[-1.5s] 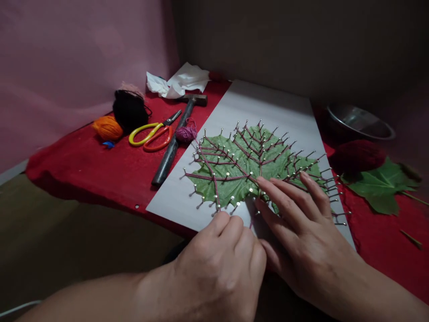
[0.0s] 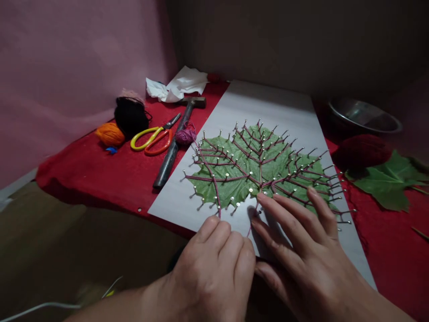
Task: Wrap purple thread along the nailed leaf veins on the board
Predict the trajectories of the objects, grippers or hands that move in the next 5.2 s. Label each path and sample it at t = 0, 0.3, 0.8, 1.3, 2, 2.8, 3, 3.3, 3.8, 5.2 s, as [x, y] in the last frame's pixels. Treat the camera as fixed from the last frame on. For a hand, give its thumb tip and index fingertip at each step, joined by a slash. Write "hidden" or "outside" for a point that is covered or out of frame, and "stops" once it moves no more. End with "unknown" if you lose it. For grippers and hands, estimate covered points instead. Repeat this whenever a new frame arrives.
purple thread strand: [249, 232] [248, 234] [247, 236] [247, 236] [250, 226] [251, 253] [244, 265] [241, 258] [239, 250] [250, 214]
left hand: [246, 264]/[248, 260] [241, 265]/[248, 258] [238, 269]/[247, 254] [235, 254]/[247, 258] [237, 253]/[244, 259] [228, 280]/[244, 273] [214, 262]/[238, 264] [204, 243]/[229, 246] [205, 220]/[227, 221] [209, 130]/[217, 128]
right hand: [255, 256]/[252, 225] [267, 266]/[263, 238] [271, 286]/[255, 280] [261, 282]/[251, 276] [259, 260]/[247, 233] [266, 269]/[250, 264] [268, 269]/[252, 267] [270, 268]/[252, 265] [274, 270]/[254, 266] [267, 244]/[265, 248]

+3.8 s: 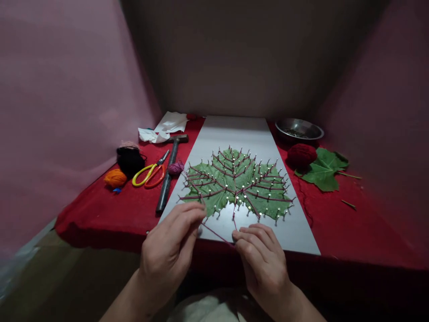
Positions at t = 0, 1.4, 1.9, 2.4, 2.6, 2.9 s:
purple thread strand: [220, 237] [229, 215] [226, 220] [229, 220] [224, 223] [225, 226]
left hand: [195, 222]/[208, 218] [193, 161]/[199, 158] [215, 199]/[227, 195] [229, 246]/[237, 240] stops
right hand: [247, 247]/[233, 247] [241, 232]/[238, 234] [241, 241]/[233, 234] [236, 256]/[232, 261] [238, 262]/[233, 269] [252, 245]/[241, 236]

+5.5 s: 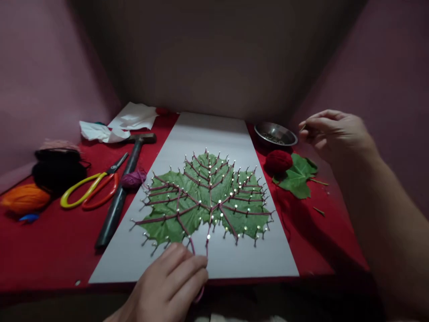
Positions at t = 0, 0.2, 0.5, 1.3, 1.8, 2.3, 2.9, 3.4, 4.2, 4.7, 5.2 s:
purple thread strand: [200, 261] [201, 278] [198, 276] [195, 269] [191, 256] [190, 257] [190, 256] [190, 257] [195, 262] [196, 264] [179, 295]
small metal nail: [302, 128] [283, 162] [231, 255] [201, 262] [203, 260] [205, 260] [205, 267] [211, 266] [208, 265] [206, 268] [203, 268]
left hand: [193, 285]/[210, 275] [189, 287]/[209, 284] [189, 291]/[207, 281] [190, 294]/[202, 282] [190, 296]/[202, 280] [188, 299]/[202, 281] [188, 298]/[202, 280] [190, 296]/[202, 280] [196, 307]/[206, 288] [196, 312]/[209, 292] [115, 308]/[143, 281]

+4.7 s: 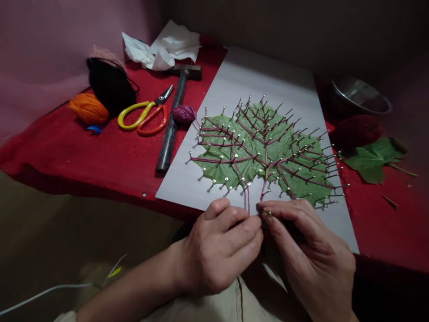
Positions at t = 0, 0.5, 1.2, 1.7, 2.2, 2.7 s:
hammer with dark handle: [174, 113] [174, 113] [174, 113] [173, 122] [150, 67] hidden
purple thread strand: [249, 207] [232, 225] stops
left hand: [254, 245]/[263, 233] [190, 218]/[217, 204] [149, 123]/[144, 118] [185, 93]/[178, 86] [182, 47]/[175, 48] [162, 70]/[181, 48]

